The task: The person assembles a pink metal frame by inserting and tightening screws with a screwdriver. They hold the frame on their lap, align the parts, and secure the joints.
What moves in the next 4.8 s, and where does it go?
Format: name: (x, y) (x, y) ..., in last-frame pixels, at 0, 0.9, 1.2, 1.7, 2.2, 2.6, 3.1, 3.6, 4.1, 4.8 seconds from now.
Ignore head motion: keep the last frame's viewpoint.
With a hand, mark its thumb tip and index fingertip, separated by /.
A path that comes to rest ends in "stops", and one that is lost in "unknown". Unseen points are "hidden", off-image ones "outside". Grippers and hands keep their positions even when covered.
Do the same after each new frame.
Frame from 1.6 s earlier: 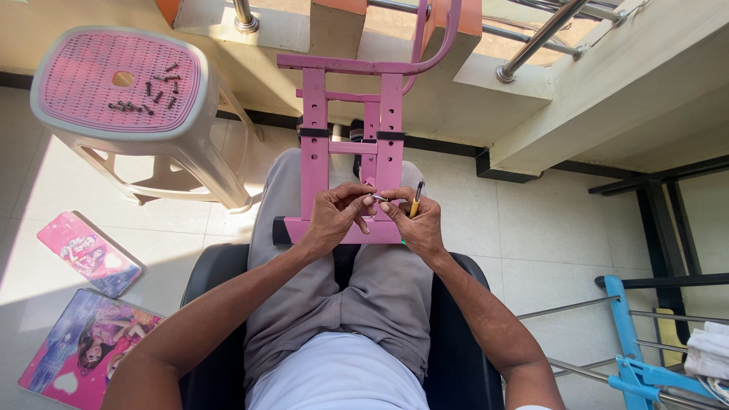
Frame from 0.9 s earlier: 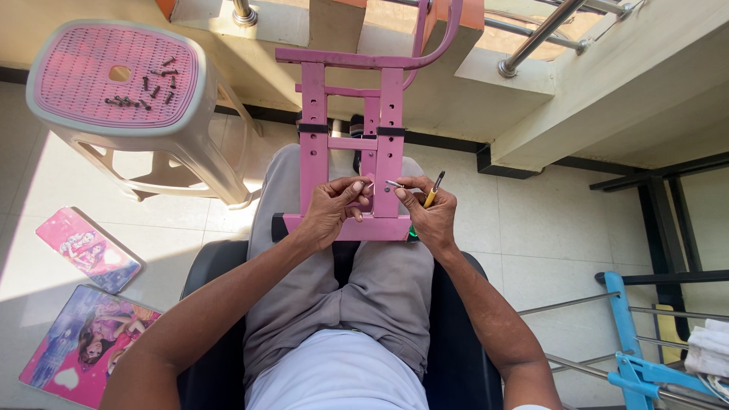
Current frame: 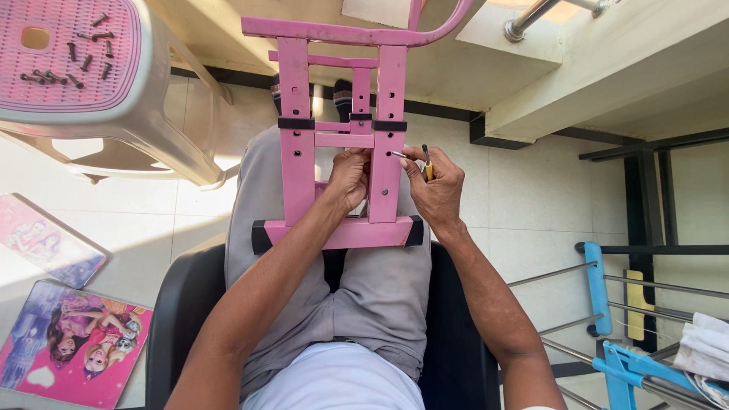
green and yellow screwdriver: (429, 174) (405, 167) (403, 167) (404, 168) (406, 172) (409, 171) stops
right hand: (399, 161)/(404, 152) (394, 156)/(388, 144) (392, 157)/(385, 145) (400, 159)/(389, 143) (395, 162)/(390, 148) stops

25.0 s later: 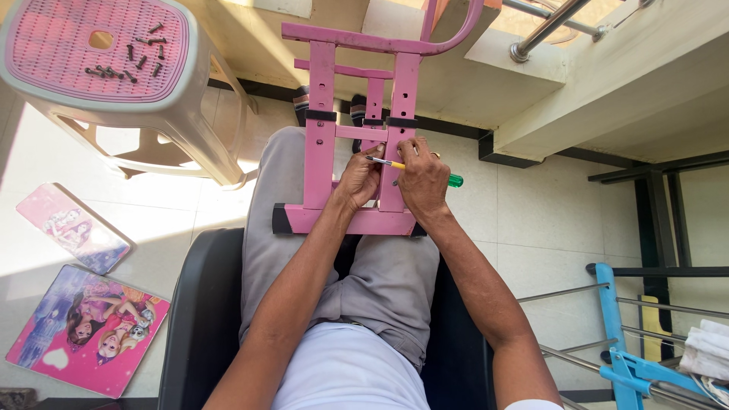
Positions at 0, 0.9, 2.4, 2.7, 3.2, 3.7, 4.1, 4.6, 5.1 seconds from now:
green and yellow screwdriver: (409, 167) (411, 168) (411, 169) (411, 170) (409, 170) (408, 168) (407, 167) (406, 164) (443, 153)
right hand: (404, 155)/(403, 149) (400, 153)/(402, 148) (400, 154)/(402, 148) (400, 154)/(402, 147) (398, 153)/(401, 146) (391, 150)/(403, 151) (393, 148)/(403, 151) (393, 143)/(405, 158) (425, 139)/(429, 136)

